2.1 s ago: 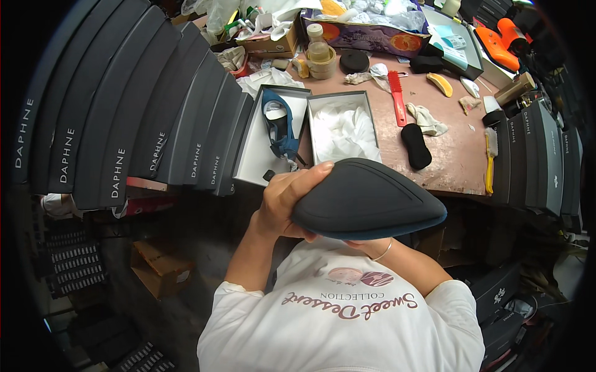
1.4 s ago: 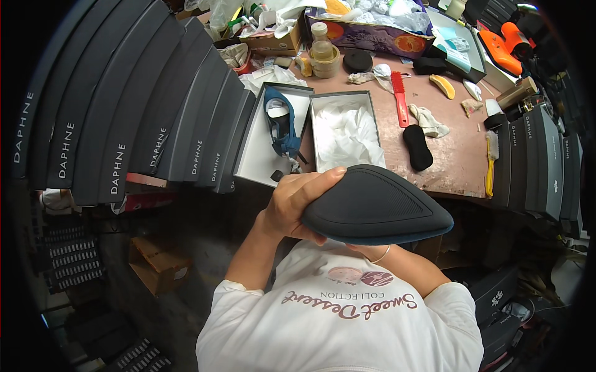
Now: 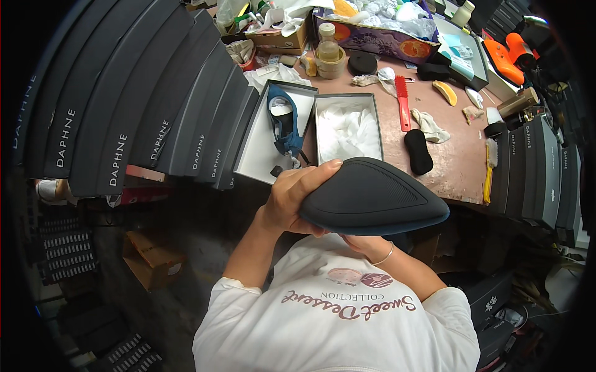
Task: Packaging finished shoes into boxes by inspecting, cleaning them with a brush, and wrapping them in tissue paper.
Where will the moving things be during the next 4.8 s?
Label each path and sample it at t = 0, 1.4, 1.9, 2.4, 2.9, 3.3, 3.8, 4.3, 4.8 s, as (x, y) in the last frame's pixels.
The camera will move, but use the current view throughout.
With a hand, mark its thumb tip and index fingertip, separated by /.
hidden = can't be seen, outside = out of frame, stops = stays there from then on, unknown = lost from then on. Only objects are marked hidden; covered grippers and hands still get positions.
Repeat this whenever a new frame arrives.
teal pointed high-heel shoe: (369, 199) (307, 165) (311, 166) (342, 152) (353, 157) (348, 154) (353, 156) (349, 156) (343, 155)
open gray shoebox: (348, 128) (348, 152) (344, 152) (349, 149) stops
white tissue paper: (349, 132) (358, 148) (354, 149) (374, 147) stops
left hand: (328, 247)/(333, 165) (276, 145)/(313, 153) (280, 146)/(316, 157) (318, 138)/(346, 147) (345, 184)/(346, 172) (347, 198)/(356, 207) (351, 197)/(362, 213) (357, 205)/(360, 197) (345, 203)/(348, 193)
right hand: (327, 212)/(317, 201) (348, 164)/(346, 159) (351, 187)/(352, 187) (369, 180)/(370, 173) (408, 198)/(405, 181) (369, 214)/(364, 206) (372, 218)/(373, 210) (394, 209)/(394, 205) (353, 212)/(355, 207)

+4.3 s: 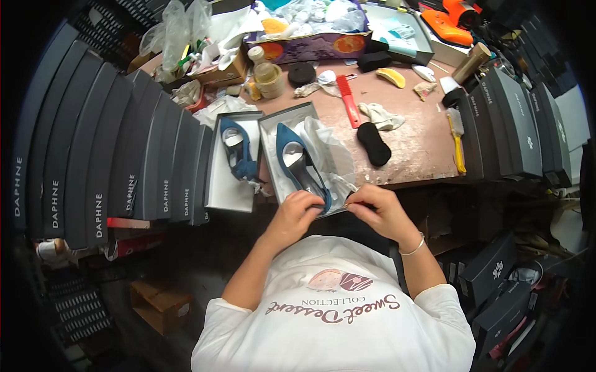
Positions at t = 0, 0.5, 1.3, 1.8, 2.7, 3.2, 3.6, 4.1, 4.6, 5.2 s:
teal pointed high-heel shoe: (300, 167) (295, 168) (295, 168) (289, 169) (290, 166) (293, 166) (285, 161) stops
teal pointed high-heel shoe: (237, 149) (237, 149) (237, 149) (237, 149) (237, 149) (232, 146) (250, 149) (242, 159) (238, 162) (284, 158)
left hand: (318, 212)/(319, 204) (307, 213)/(307, 203) (306, 222)/(305, 217) (267, 193)/(266, 193) (287, 190)/(285, 183) (245, 164)/(233, 151) (243, 145)/(238, 137) (258, 178)/(254, 170) (252, 201)/(246, 195) (291, 203)/(299, 192)
right hand: (352, 207)/(351, 204) (316, 219)/(317, 214) (317, 224)/(322, 206) (329, 205)/(321, 187) (322, 204)/(309, 179) (301, 224)/(310, 205) (263, 188)/(268, 173) (268, 196)/(273, 188) (255, 205)/(242, 172) (343, 197)/(342, 188)

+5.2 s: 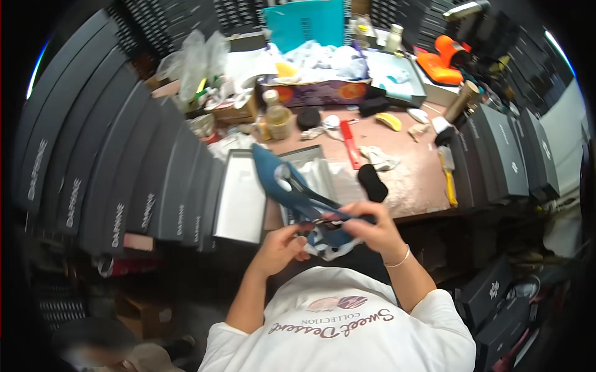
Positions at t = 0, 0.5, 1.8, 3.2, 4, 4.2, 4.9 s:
teal pointed high-heel shoe: (326, 242) (298, 197) (331, 193) (326, 225) (313, 257) (313, 253) (326, 260)
teal pointed high-heel shoe: (296, 193) (414, 184) (409, 171) stops
yellow long-handled brush: (449, 174) (449, 174) (449, 174) (462, 157) (380, 176) (355, 190) (328, 205)
left hand: (301, 233)/(307, 225) (314, 232)/(302, 212) (282, 222)/(300, 236) (331, 260)/(344, 244) (313, 291)/(310, 279) (313, 287)/(307, 280) (316, 295)/(312, 281)
right hand: (349, 227)/(347, 220) (439, 221)/(435, 214) (364, 172)/(349, 173) (458, 175)/(464, 162) (382, 208)/(375, 194) (376, 207)/(366, 192) (348, 237)/(339, 225)

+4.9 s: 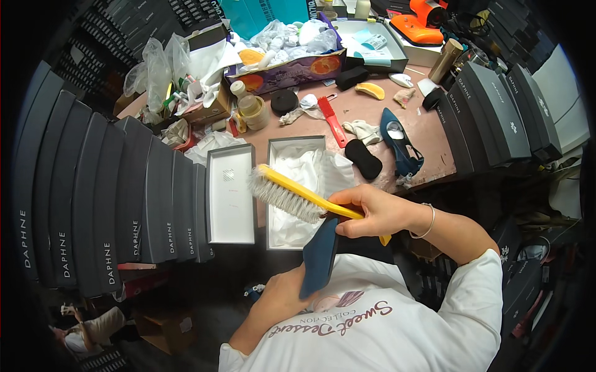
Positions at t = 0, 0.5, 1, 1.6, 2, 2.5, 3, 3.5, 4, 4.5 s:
teal pointed high-heel shoe: (319, 259) (321, 257) (319, 259) (298, 247) (270, 236) (250, 227) (253, 229) (277, 252) (283, 262) (281, 264)
yellow long-handled brush: (312, 199) (309, 199) (310, 194) (288, 176) (351, 122) stops
small tan cleaning block: (219, 125) (219, 125) (219, 125) (219, 125) (219, 125) (220, 129) (251, 184) (280, 233) (259, 188) (253, 227)
left hand: (318, 291)/(313, 277) (318, 292)/(312, 275) (317, 290)/(310, 265) (276, 217)/(316, 211) (248, 213)/(281, 204) (229, 217)/(260, 206) (237, 218)/(249, 204) (279, 252)/(266, 224) (271, 262)/(273, 226) (267, 258)/(259, 230)
right hand: (339, 231)/(328, 217) (344, 227)/(340, 220) (333, 226)/(329, 220) (298, 193)/(302, 194) (338, 118)/(338, 109) (222, 133)/(222, 130) (254, 179)/(247, 167) (274, 241)/(281, 231) (248, 199)/(261, 197) (250, 236)/(254, 225)

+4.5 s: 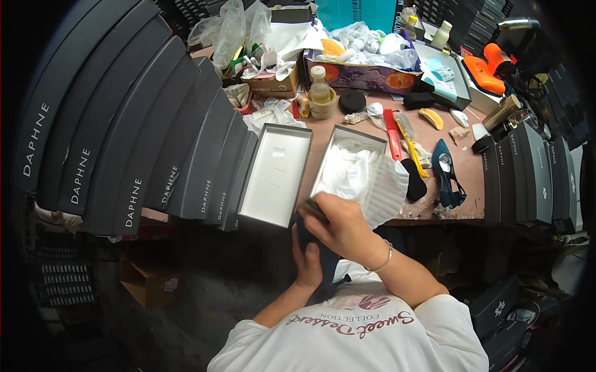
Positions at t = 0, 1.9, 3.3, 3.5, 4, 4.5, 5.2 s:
small tan cleaning block: (314, 211) (347, 232) (332, 227) (331, 229) (334, 230) (334, 219) (343, 205)
left hand: (314, 246)/(306, 216) (339, 254)/(315, 224) (315, 253)/(305, 222) (313, 255)/(304, 222) (318, 252)/(305, 222) (331, 249)/(308, 223) (324, 248)/(306, 222)
right hand: (307, 219)/(316, 209) (342, 237)/(338, 228) (321, 234)/(316, 227) (322, 236)/(316, 228) (328, 237)/(318, 225) (332, 237)/(329, 226) (342, 209)/(338, 202)

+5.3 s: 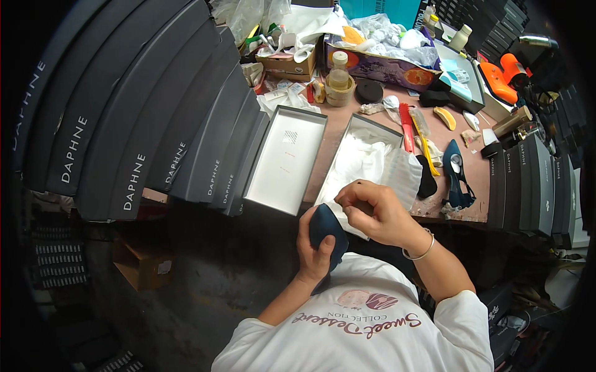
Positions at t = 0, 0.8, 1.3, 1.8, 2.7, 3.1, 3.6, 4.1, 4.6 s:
teal pointed high-heel shoe: (328, 237) (325, 245) (325, 246) (326, 246) (327, 245) (327, 245) (327, 245) (340, 246) (328, 244)
small tan cleaning block: (360, 206) (350, 219) (350, 220) (349, 220) (351, 222) (351, 222) (353, 222) (351, 215) (349, 208)
right hand: (352, 211)/(347, 207) (336, 225)/(333, 220) (337, 228)/(333, 223) (339, 228)/(336, 222) (341, 228)/(336, 221) (341, 227)/(336, 220) (342, 228)/(337, 220) (338, 197)/(334, 187) (340, 216)/(330, 201)

